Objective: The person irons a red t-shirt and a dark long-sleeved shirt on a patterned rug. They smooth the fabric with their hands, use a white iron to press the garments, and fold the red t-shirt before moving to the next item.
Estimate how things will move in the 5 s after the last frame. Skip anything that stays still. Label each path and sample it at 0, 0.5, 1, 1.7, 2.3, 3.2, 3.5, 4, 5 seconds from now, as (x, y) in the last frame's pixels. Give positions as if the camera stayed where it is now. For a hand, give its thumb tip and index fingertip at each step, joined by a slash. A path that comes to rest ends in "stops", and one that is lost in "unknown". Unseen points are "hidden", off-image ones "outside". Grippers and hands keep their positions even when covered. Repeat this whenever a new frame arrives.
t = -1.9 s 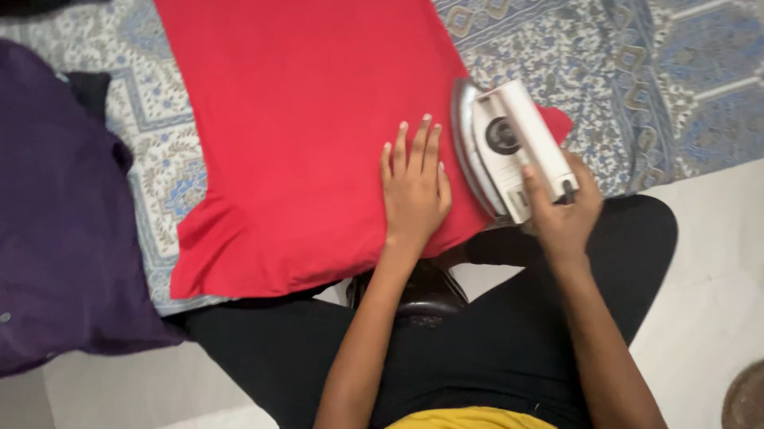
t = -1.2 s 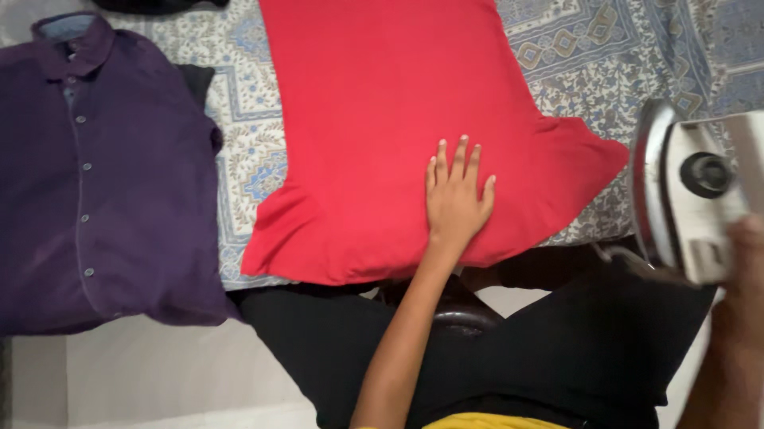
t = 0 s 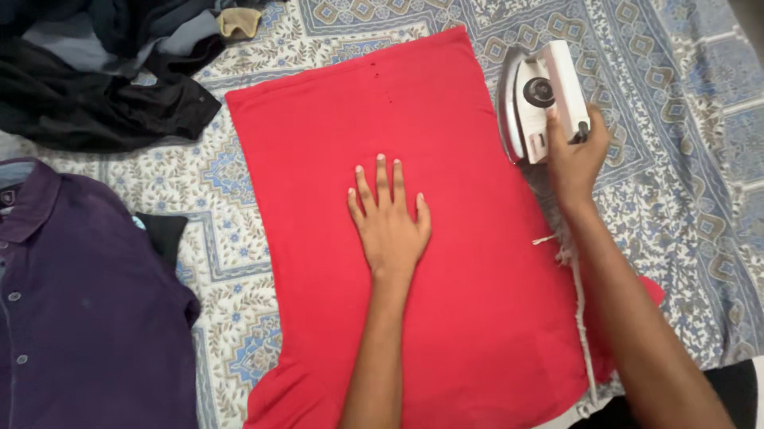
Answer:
white clothes iron: (542, 102) (463, 144) (537, 111) (578, 293) (581, 373) hidden hidden hidden (712, 326)
red t-shirt: (400, 244) (400, 244) (400, 244) (400, 244) (400, 244) (400, 244) (449, 247) (448, 258) (407, 264)
left hand: (417, 198)/(392, 161) (409, 144)/(395, 109) (402, 161)/(386, 127) (462, 308)/(442, 268) (488, 355)/(466, 318) (302, 422)/outside (269, 428)/(237, 424) outside outside
right hand: (552, 110)/(571, 101) (473, 142)/(487, 125) (544, 114)/(558, 105) (582, 289)/(594, 276) (596, 366)/(609, 343) (579, 373)/(604, 356) outside/(413, 416) outside outside

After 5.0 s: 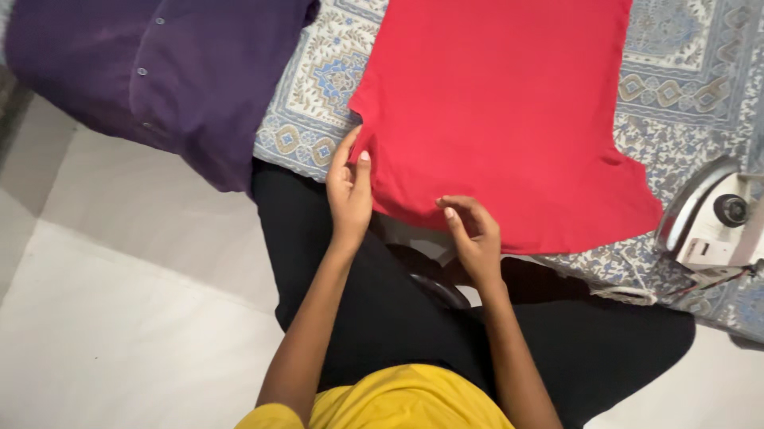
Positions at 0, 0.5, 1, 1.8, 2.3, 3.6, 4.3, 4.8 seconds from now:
white clothes iron: (722, 222) (722, 222) (722, 222) (749, 240) (671, 271) (553, 46) outside outside
red t-shirt: (495, 101) (493, 116) (484, 105) (514, 118) (518, 113) (463, 72) (499, 66) (499, 66)
left hand: (367, 154)/(362, 129) (371, 167)/(370, 137) (334, 156)/(328, 129) (347, 141)/(324, 115) (348, 94)/(337, 95) (316, 79)/(311, 66) (400, 64)/(393, 23) (437, 1)/outside
right hand: (450, 210)/(445, 200) (442, 224)/(445, 207) (436, 228)/(438, 212) (736, 283)/outside (672, 279)/(713, 280) (573, 131)/(569, 110) outside outside

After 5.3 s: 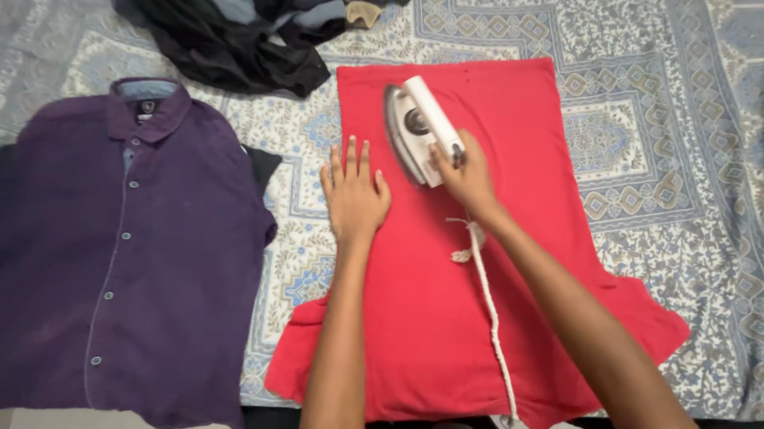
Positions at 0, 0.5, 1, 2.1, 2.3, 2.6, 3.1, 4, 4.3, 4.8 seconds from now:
white clothes iron: (423, 131) (576, 136) (528, 206) (724, 294) (740, 300) (760, 325) stops
red t-shirt: (466, 238) (466, 238) (466, 238) (466, 238) (466, 238) (466, 238) (455, 279) (457, 273) stops
left hand: (377, 175)/(362, 142) (376, 177)/(359, 147) (387, 177)/(366, 147) (450, 299)/(440, 263) (424, 350)/(414, 311) outside/(393, 380) outside/(398, 398) outside outside outside
right hand: (433, 150)/(445, 151) (585, 148)/(591, 151) (535, 231)/(544, 226) (732, 325)/(743, 327) (753, 330)/(762, 332) (707, 398)/outside outside/(562, 420) outside/(625, 428) outside outside

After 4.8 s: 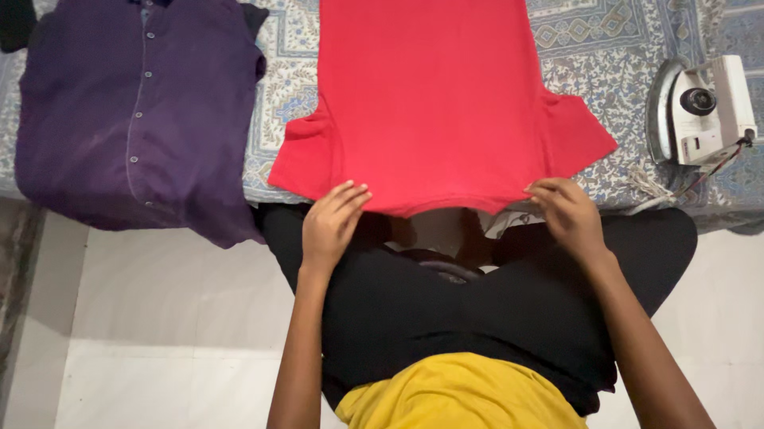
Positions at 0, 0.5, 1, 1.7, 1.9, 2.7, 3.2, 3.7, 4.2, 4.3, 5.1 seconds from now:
red t-shirt: (430, 77) (426, 89) (413, 84) (403, 90) (404, 92) (417, 98) (431, 98) (429, 129) (447, 229) (456, 248) (450, 66)
left hand: (362, 208)/(367, 194) (447, 180)/(442, 148) (466, 162)/(462, 138) (479, 122)/(471, 116) (478, 121)/(471, 114) (602, 153)/(595, 115) (344, 217)/(353, 176) (315, 203)/(332, 179) (275, 275)/(281, 264) (263, 273)/(270, 264) outside
right hand: (534, 200)/(531, 189) (585, 149)/(609, 138) (539, 136)/(543, 126) (506, 189)/(508, 180) (505, 187)/(511, 173) (570, 189)/(589, 175) (556, 186)/(544, 170) (591, 172)/(584, 170) (751, 256)/(727, 240) outside/(752, 246) outside

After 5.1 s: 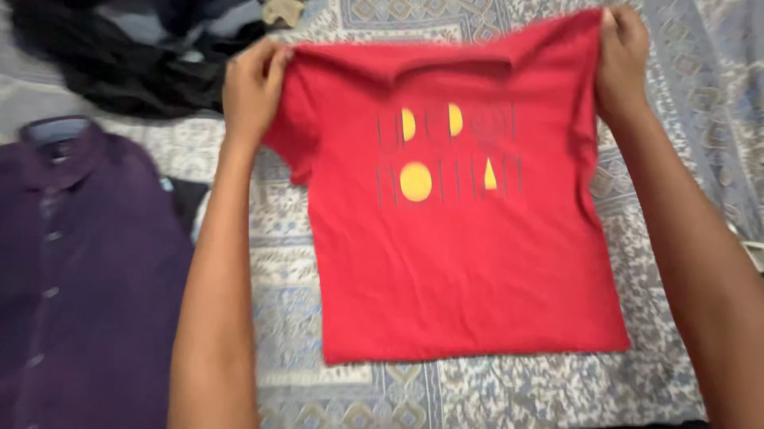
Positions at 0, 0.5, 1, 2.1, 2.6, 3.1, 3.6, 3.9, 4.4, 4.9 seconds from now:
red t-shirt: (460, 203) (452, 167) (456, 182) (465, 238) (465, 230) (448, 213) (405, 221) (406, 220) (403, 202) (397, 202)
left hand: (286, 50)/(285, 52) (346, 244)/(316, 220) (346, 264)/(340, 257) (346, 358)/(352, 341) (342, 400)/(336, 402) (505, 181)/(486, 142) (478, 129)/(456, 93) (484, 131)/(461, 94) (498, 149)/(482, 104) (487, 142)/(476, 103)
right hand: (607, 20)/(597, 33) (577, 211)/(596, 193) (596, 251)/(592, 244) (646, 337)/(644, 337) (635, 377)/(636, 367) (546, 153)/(565, 127) (523, 77)/(524, 77) (567, 36)/(557, 48) (546, 54)/(561, 33) (549, 60)/(572, 36)

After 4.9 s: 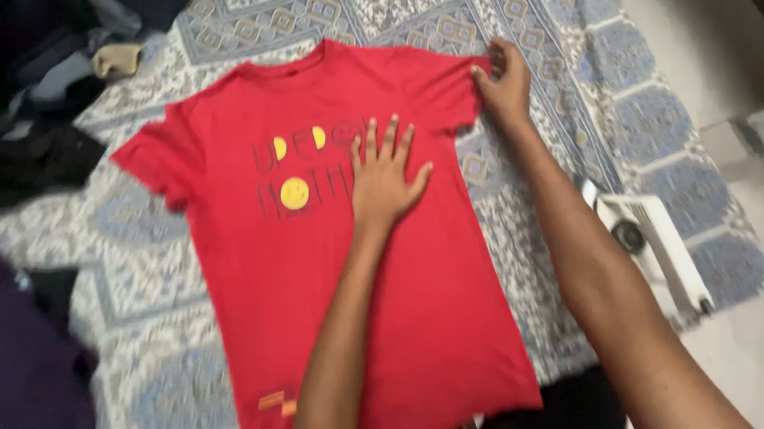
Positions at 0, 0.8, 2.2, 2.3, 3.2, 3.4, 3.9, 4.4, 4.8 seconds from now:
white clothes iron: (645, 248) (645, 248) outside outside (554, 362) (467, 391) (597, 310) outside (446, 255)
red t-shirt: (346, 238) (410, 308) (390, 337) stops
left hand: (427, 168)/(408, 127) (321, 424)/(305, 415) (406, 381)/(381, 352) (368, 387)/(344, 359) (335, 401)/(304, 375) (366, 373)/(350, 339) (374, 367)/(351, 337) (378, 349)/(350, 324) (340, 241)/(315, 213)
right hand: (473, 67)/(492, 39) (574, 365)/(575, 346) unknown

